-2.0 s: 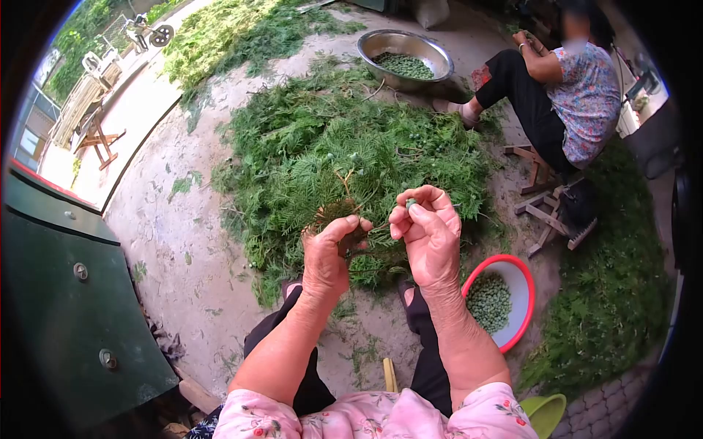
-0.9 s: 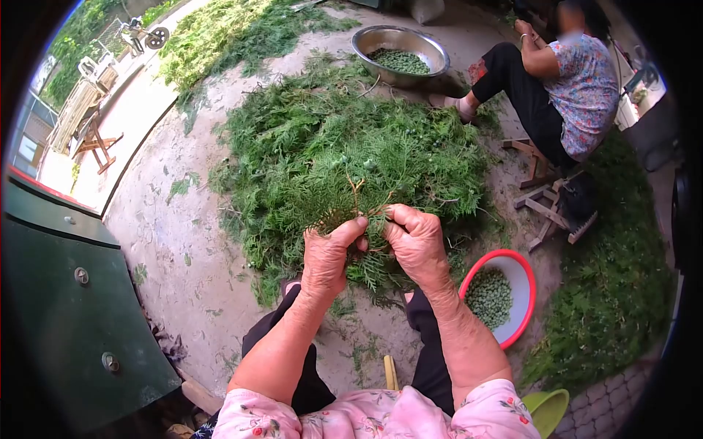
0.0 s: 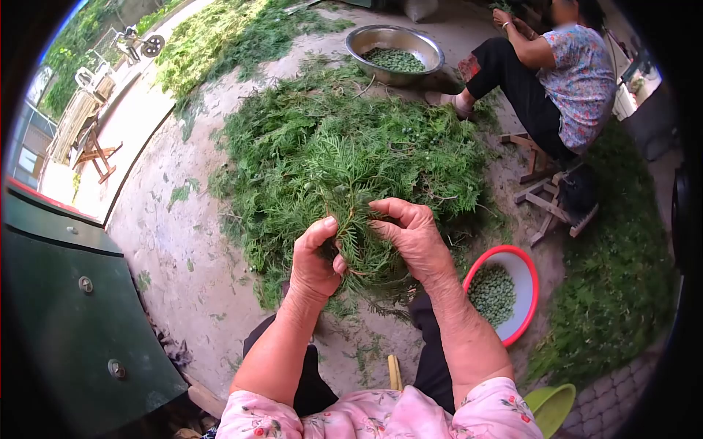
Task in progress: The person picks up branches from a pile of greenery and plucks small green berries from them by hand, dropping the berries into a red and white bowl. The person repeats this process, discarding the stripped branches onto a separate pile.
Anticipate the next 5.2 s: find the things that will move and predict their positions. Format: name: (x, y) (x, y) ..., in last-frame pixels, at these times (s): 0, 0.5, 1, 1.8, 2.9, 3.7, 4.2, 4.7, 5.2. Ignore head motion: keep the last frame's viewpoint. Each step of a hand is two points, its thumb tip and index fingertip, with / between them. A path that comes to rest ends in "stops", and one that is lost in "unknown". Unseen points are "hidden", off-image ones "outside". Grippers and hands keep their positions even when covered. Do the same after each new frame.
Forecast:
green cypress branch: (357, 225) (367, 223) (370, 226) (373, 227) (371, 225) (352, 221) (357, 221) (350, 216) (354, 213)
left hand: (329, 218)/(339, 227) (349, 218)/(358, 226) (357, 223)/(362, 229) (365, 232)/(369, 237) (384, 243)/(378, 252) (322, 207)/(330, 216) (344, 212)/(348, 227) (381, 234)/(378, 225) (387, 236)/(387, 229)
right hand: (369, 222)/(366, 211) (397, 199)/(382, 198) (424, 181)/(413, 180) (412, 185)/(400, 188) (399, 195)/(396, 189) (400, 202)/(393, 214) (439, 175)/(432, 183) (417, 188)/(401, 198) (398, 200)/(384, 213)

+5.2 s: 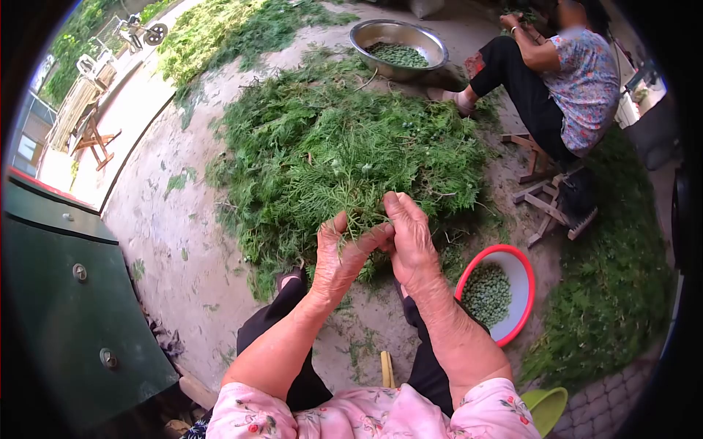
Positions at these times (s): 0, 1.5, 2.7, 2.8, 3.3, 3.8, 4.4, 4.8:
green cypress branch: (351, 203) (327, 207) (346, 207) (353, 208) (341, 207) (355, 232) (360, 225) (392, 242)
left hand: (385, 228)/(386, 221) (360, 215)/(356, 219) (380, 230)/(378, 221) (381, 230)/(379, 224) (369, 216)/(367, 224) (334, 196)/(341, 201) (304, 184)/(313, 190) (329, 200)/(343, 205)
right hand: (397, 191)/(383, 204) (373, 209)/(363, 205) (400, 192)/(392, 192) (397, 193)/(389, 193) (385, 199)/(377, 194) (442, 190)/(437, 181) (514, 285)/(512, 286) (528, 286)/(523, 284)

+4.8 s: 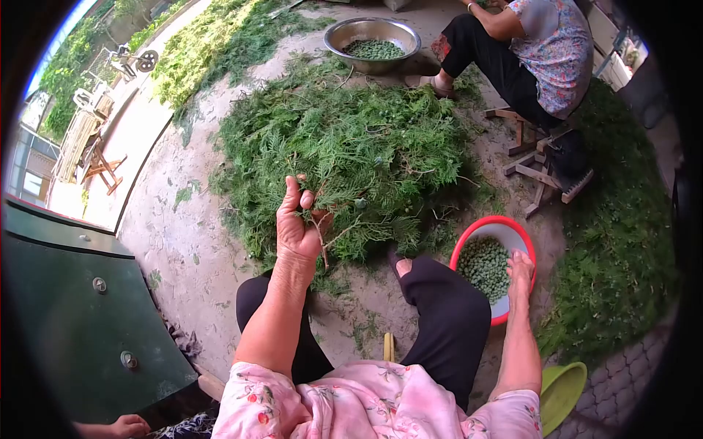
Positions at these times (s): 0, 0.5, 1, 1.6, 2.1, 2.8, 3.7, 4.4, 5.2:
green cypress branch: (346, 209) (351, 257) (281, 272) (279, 292) (334, 293) (328, 313) (331, 313) (321, 333) (329, 343)
left hand: (287, 179)/(300, 181) (291, 250)/(309, 247) (258, 289)/(278, 277) (260, 314)/(262, 296) (309, 347)/(305, 318) (321, 358)/(326, 335) (337, 364)/(338, 348) (327, 363)/(322, 343) (309, 354)/(301, 334)
right hand: (517, 251)/(513, 250) (367, 300)/(362, 289) (309, 301)/(305, 301) (296, 317)/(295, 319) (339, 327)/(335, 320) (326, 350)/(338, 348) (337, 349)/(343, 332) (393, 330)/(390, 313) (396, 331)/(394, 322)

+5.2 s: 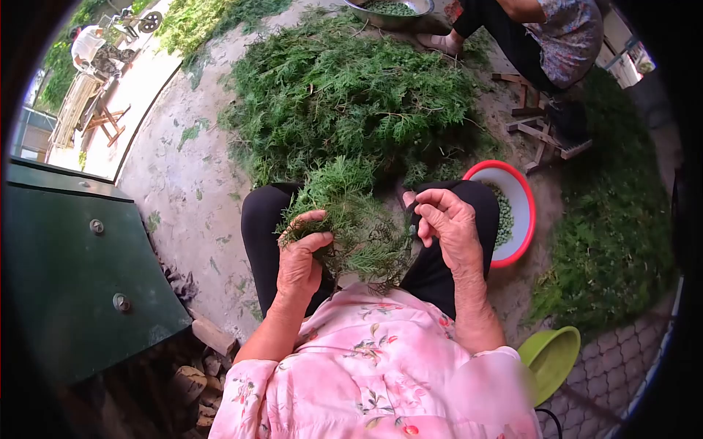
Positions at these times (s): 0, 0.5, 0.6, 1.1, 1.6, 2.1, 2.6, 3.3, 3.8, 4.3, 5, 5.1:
green cypress branch: (351, 225) (350, 218) (351, 216) (346, 212) (363, 212) (363, 216) (355, 214) (359, 217) (363, 230) stops
left hand: (330, 239)/(322, 215) (324, 229)/(318, 210) (340, 228)/(340, 220) (355, 228)/(354, 222) (366, 229)/(366, 219) (359, 232)/(355, 211) (354, 229)/(344, 205) (356, 231)/(324, 192) (362, 236)/(335, 195) (360, 238)/(335, 196) (363, 240)/(339, 197) (364, 242)/(343, 198)
right hand: (422, 208)/(418, 201) (393, 228)/(385, 223) (384, 228)/(378, 223) (377, 228)/(373, 221) (405, 205)/(401, 205) (517, 204)/(517, 193) (387, 216)/(389, 205) (405, 201)/(409, 195) (384, 225)/(375, 213) (396, 209)/(391, 206) (377, 234)/(371, 227) (381, 236)/(370, 229)

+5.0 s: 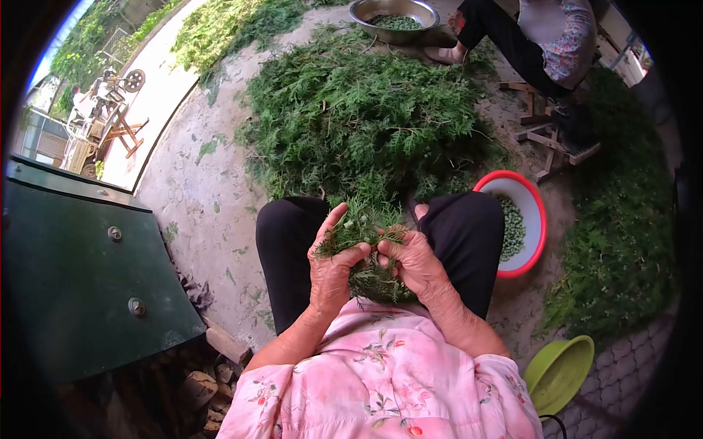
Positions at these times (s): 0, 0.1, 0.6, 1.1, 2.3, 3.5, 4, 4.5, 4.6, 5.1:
green cypress branch: (368, 241) (369, 242) (368, 244) (371, 246) (381, 256) (380, 257) (381, 254) (328, 219) (331, 209) (350, 170)
left hand: (368, 247)/(346, 207) (369, 249)/(350, 208) (368, 247)/(347, 208) (369, 256)/(355, 212) (370, 244)/(361, 223) (374, 250)/(355, 210) (375, 242)/(359, 208) (286, 196)/(293, 195) (284, 193)/(288, 195) (284, 149)/(288, 149)
right hand: (382, 242)/(377, 236) (385, 243)/(376, 237) (385, 235)/(390, 226) (382, 242)/(376, 240) (444, 200)/(431, 204) (384, 240)/(381, 229) (434, 201)/(423, 204) (543, 209)/(534, 207) (548, 216)/(541, 220) (425, 200)/(419, 196)

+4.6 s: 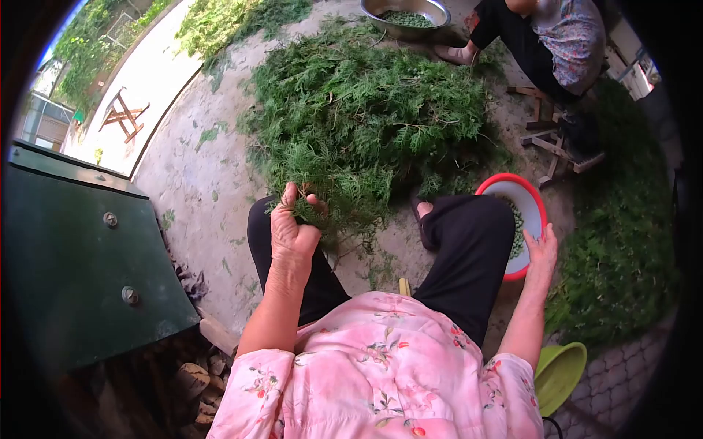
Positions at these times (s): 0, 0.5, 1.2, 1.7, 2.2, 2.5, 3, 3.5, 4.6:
green cypress branch: (338, 203) (360, 164) (341, 156) (233, 38) hidden hidden hidden hidden hidden
green cypress sprig: hidden hidden hidden hidden hidden hidden hidden (373, 171) (340, 108)
left hand: (290, 184)/(294, 186) (292, 138)/(296, 138) (261, 107)/(265, 112) (235, 117)/(239, 117) (235, 111)/(241, 112) (247, 108)/(252, 108) (257, 101)/(262, 101) (261, 99)/(266, 100) (265, 95)/(270, 95)
right hand: (552, 222)/(544, 225) (436, 199)/(430, 194) (381, 175)/(385, 183) (302, 37)/(320, 35) (408, 151)/(408, 154) (400, 190)/(398, 192) (386, 200)/(391, 193) (381, 174)/(381, 176) (335, 121)/(346, 124)

